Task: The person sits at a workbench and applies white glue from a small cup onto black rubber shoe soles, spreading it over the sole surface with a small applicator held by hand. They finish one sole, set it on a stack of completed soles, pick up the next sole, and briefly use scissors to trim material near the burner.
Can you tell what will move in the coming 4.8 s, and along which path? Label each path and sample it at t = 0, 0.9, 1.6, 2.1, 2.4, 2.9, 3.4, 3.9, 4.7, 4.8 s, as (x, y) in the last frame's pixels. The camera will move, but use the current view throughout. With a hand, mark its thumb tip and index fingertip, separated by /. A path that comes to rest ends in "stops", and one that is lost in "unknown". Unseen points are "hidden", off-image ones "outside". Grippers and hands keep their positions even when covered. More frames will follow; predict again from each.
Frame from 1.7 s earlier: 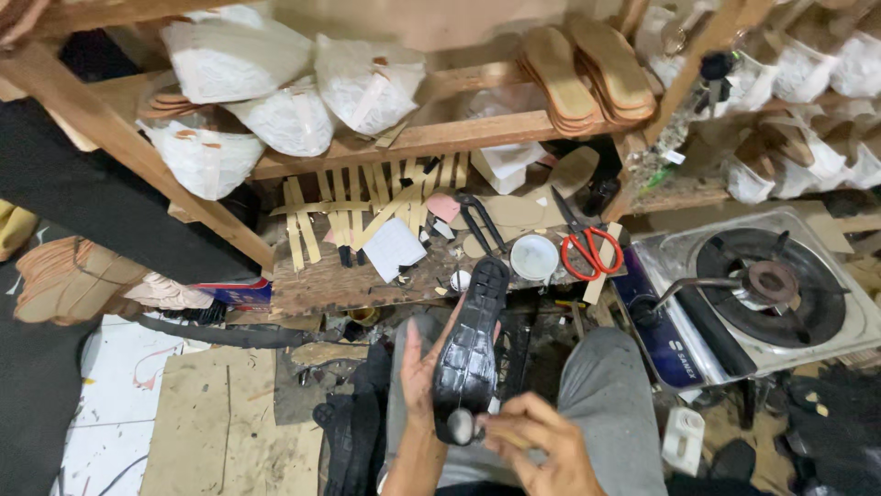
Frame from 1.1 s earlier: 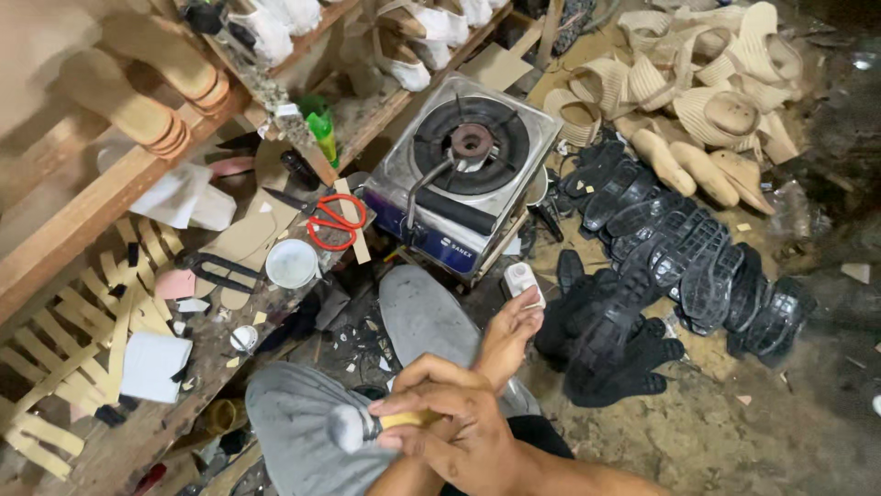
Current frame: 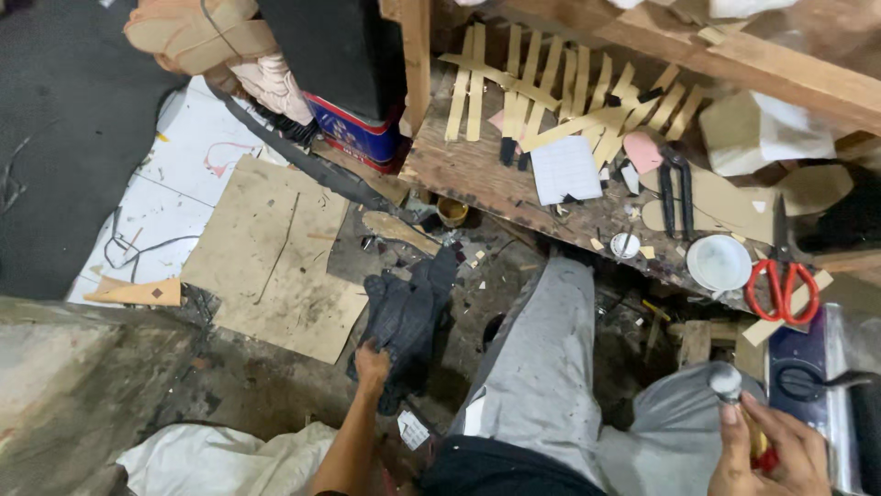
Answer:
small glue brush with yellow handle: (743, 416) (701, 394) (698, 409) (736, 438) (720, 404) (713, 394) (742, 393) (762, 407) (761, 397) (756, 389)
black rubber sole: hidden hidden hidden hidden hidden hidden hidden hidden (414, 308) (421, 285)
large bunch of black rubber soles: (409, 314) (406, 303) (482, 271) (569, 210) (570, 192) stops
small bunch of black rubber soles: hidden hidden hidden (409, 318) (409, 318) (409, 318) (409, 318) (401, 292) (408, 288) (413, 277)
left hand: (394, 330)/(371, 313) (425, 341)/(391, 315) (489, 270)/(490, 225) (595, 202)/(577, 150) (547, 242)/(542, 232) (582, 285)/(563, 267) (466, 215)/(459, 206) (414, 314)/(348, 285) (434, 291)/(407, 278) (447, 287)/(409, 272)
right hand: (728, 413)/(745, 411) (690, 394)/(701, 387) (691, 402)/(713, 387) (729, 418)/(755, 416) (712, 398)/(732, 388) (710, 385)/(729, 375) (731, 388)/(744, 381) (754, 380)/(760, 373) (729, 370)/(731, 344) (725, 375)/(725, 339)

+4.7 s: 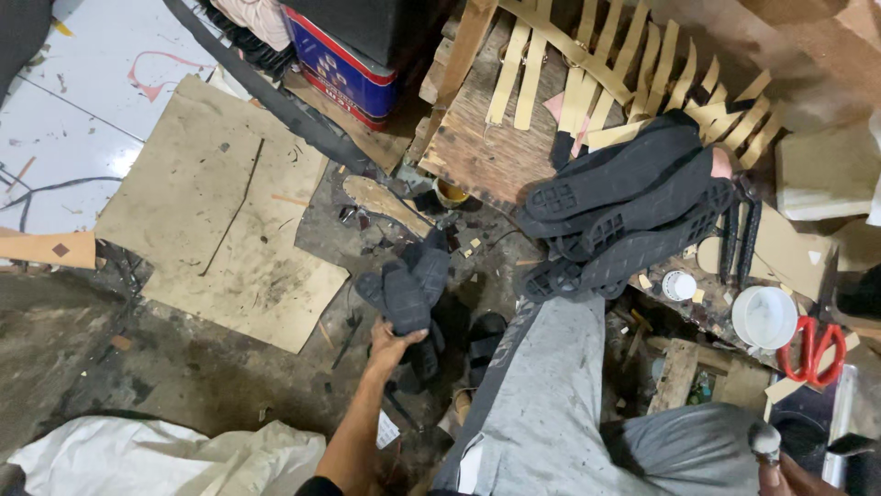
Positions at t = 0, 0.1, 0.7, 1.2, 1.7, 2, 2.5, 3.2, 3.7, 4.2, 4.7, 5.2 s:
small glue brush with yellow handle: (769, 457) (765, 449) (751, 458) (773, 453) (771, 438) (789, 453) (771, 454) (737, 449) outside (789, 372) (780, 348) (790, 454)
black rubber sole: hidden hidden (422, 299) (422, 299) (422, 299) (422, 299) (423, 292) (437, 269) (570, 211) (457, 382) (511, 408) (626, 372)
black rubber sole: hidden hidden (440, 344) (440, 344) (440, 344) (440, 344) (444, 299) (573, 308) (754, 310) stops
black rubber sole: (409, 317) (417, 288) (403, 355) (631, 235) (616, 223) stops
small bunch of black rubber soles: (406, 296) (411, 281) (394, 343) (652, 209) (644, 196) stops
left hand: (444, 313)/(408, 287) (454, 303)/(410, 279) (430, 362)/(417, 339) (670, 270)/(646, 141) (456, 266)/(449, 258) (430, 342)/(417, 334) (448, 312)/(425, 301) (452, 385)/(430, 367) (610, 297)/(602, 268) (480, 367)/(518, 345) (535, 421)/(556, 394) (689, 381)/(695, 328)
right hand: (741, 426)/(743, 396) (735, 429)/(739, 391) (738, 442)/(749, 431) (769, 437)/(781, 432) (762, 413)/(769, 399) (755, 427)/(762, 416) (740, 429)/(747, 422) (740, 439)/(756, 435) (759, 482)/(786, 480) (780, 373)/(794, 366) (764, 342)/(769, 331) (778, 462)/(796, 439)

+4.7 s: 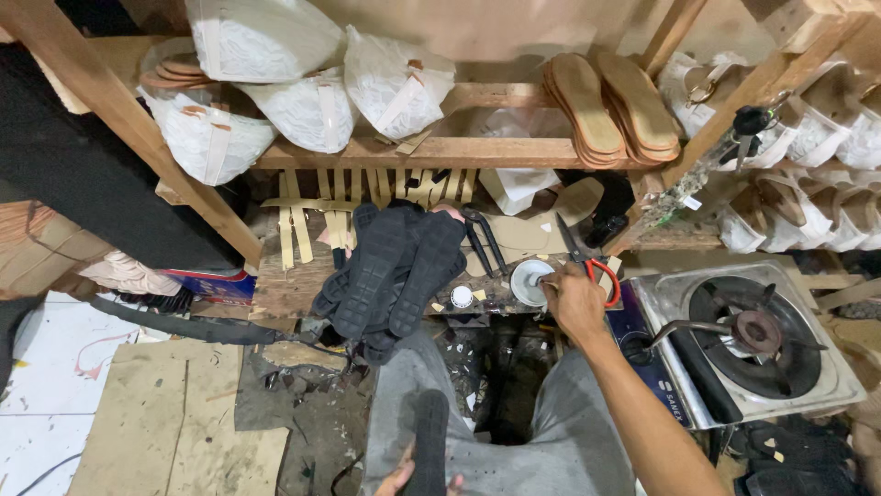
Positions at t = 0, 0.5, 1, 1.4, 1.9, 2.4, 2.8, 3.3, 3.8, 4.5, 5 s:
small glue brush with yellow handle: (551, 281) (525, 345) (504, 369) (501, 376) (482, 412) (508, 382) (499, 395) (546, 311) (554, 290) (492, 376) (501, 369)
black rubber sole: (429, 444) (470, 359) (479, 349) (481, 346) (468, 334) (451, 323) (458, 327) (459, 331) (434, 394) (466, 377) (465, 393)
left hand: (411, 435)/(436, 408) (458, 337)/(461, 301) (465, 326)/(477, 292) (467, 328)/(482, 293) (452, 317)/(460, 284) (430, 305)/(453, 276) (437, 305)/(478, 279) (434, 314)/(478, 292) (418, 334)/(464, 315) (413, 322)/(477, 289) (414, 332)/(489, 304)
right hand: (538, 283)/(538, 274) (520, 355)/(524, 334) (498, 384)/(499, 362) (496, 402)/(495, 380) (480, 424)/(486, 403) (500, 405)/(508, 391) (502, 400)/(508, 379) (545, 321)/(551, 307) (544, 289)/(545, 281) (489, 391)/(493, 372) (500, 382)/(501, 357)

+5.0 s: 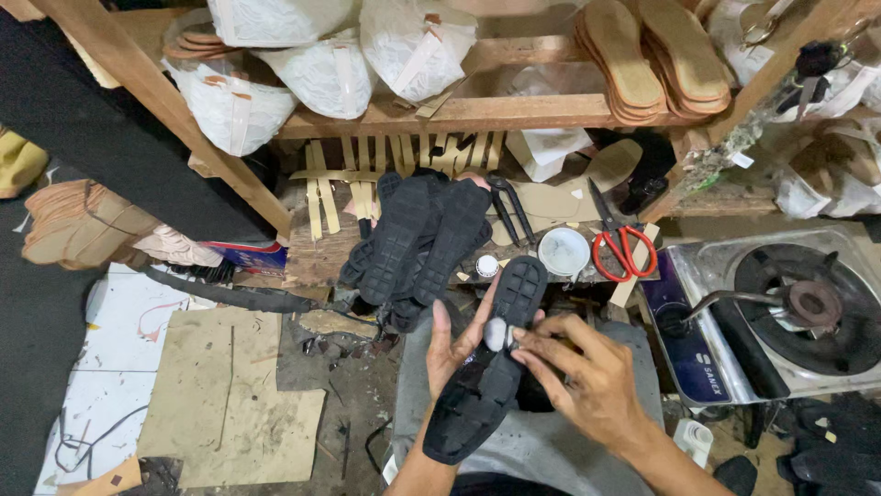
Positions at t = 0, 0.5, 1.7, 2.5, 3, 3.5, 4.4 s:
small glue brush with yellow handle: (520, 339) (538, 304) (544, 335) (513, 416) (536, 346) (565, 281) (502, 387)
black rubber sole: (486, 362) (490, 376) (475, 361) (456, 348) (476, 325) (497, 331) (477, 326)
left hand: (433, 301)/(510, 274) (432, 309)/(514, 282) (414, 308)/(497, 283) (416, 298)/(477, 276) (431, 302)/(482, 276) (434, 296)/(501, 271) (425, 293)/(485, 269)
right hand: (520, 351)/(520, 327) (536, 324)/(537, 300) (540, 336)/(545, 313) (505, 426)/(506, 407) (529, 360)/(534, 341) (563, 299)/(568, 280) (503, 398)/(503, 381)

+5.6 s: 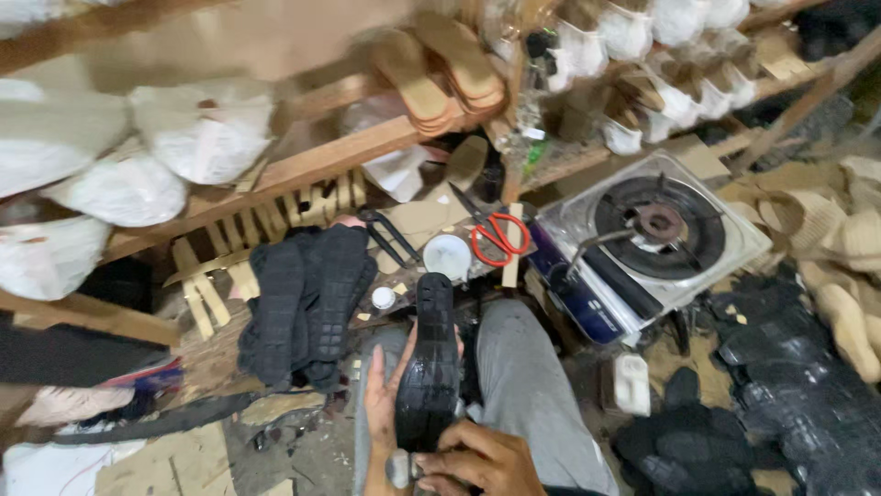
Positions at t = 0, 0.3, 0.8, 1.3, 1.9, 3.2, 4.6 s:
small glue brush with yellow handle: (424, 470) (457, 430) (478, 391) (486, 345) (465, 252) (433, 320) (413, 396)
black rubber sole: (429, 365) (625, 387) (771, 449) hidden hidden hidden hidden
black rubber sole: (279, 313) (279, 313) (279, 313) (283, 302) (249, 426) (423, 348) (393, 328)
left hand: (378, 346)/(434, 317) (578, 378)/(602, 366) (435, 348)/(441, 327) (312, 334)/(271, 313) (214, 443)/(182, 434) (401, 329)/(406, 285) (363, 309)/(373, 268)
right hand: (424, 474)/(425, 456) (453, 449)/(463, 428) (478, 402)/(485, 382) (484, 348)/(482, 331) (450, 253)/(447, 244) (433, 352)/(430, 335) (428, 413)/(413, 392)

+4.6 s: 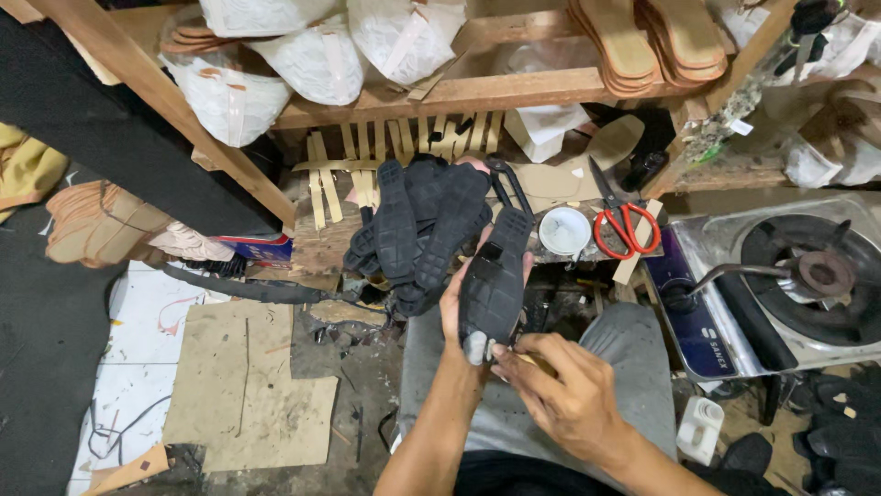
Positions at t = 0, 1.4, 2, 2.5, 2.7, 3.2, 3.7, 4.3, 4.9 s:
small glue brush with yellow handle: (501, 354) (531, 315) (598, 272) (551, 297) (536, 301) (580, 238) (535, 300) (533, 256) (508, 316)
black rubber sole: (496, 282) (504, 295) (490, 308) (470, 285) (464, 295) (470, 353) (484, 305) (501, 322) (484, 305)
left hand: (470, 254)/(492, 218) (479, 277)/(511, 235) (436, 275)/(505, 259) (403, 269)/(452, 231) (408, 273)/(444, 233) (450, 319)/(496, 319) (439, 287)/(496, 264) (447, 300)/(504, 276) (428, 293)/(496, 274)
right hand: (508, 375)/(505, 350) (520, 339)/(523, 318) (617, 241)/(595, 244) (566, 275)/(540, 283) (552, 269)/(530, 277) (561, 238)/(565, 231) (530, 301)/(531, 280) (530, 272)/(533, 252) (506, 326)/(508, 306)

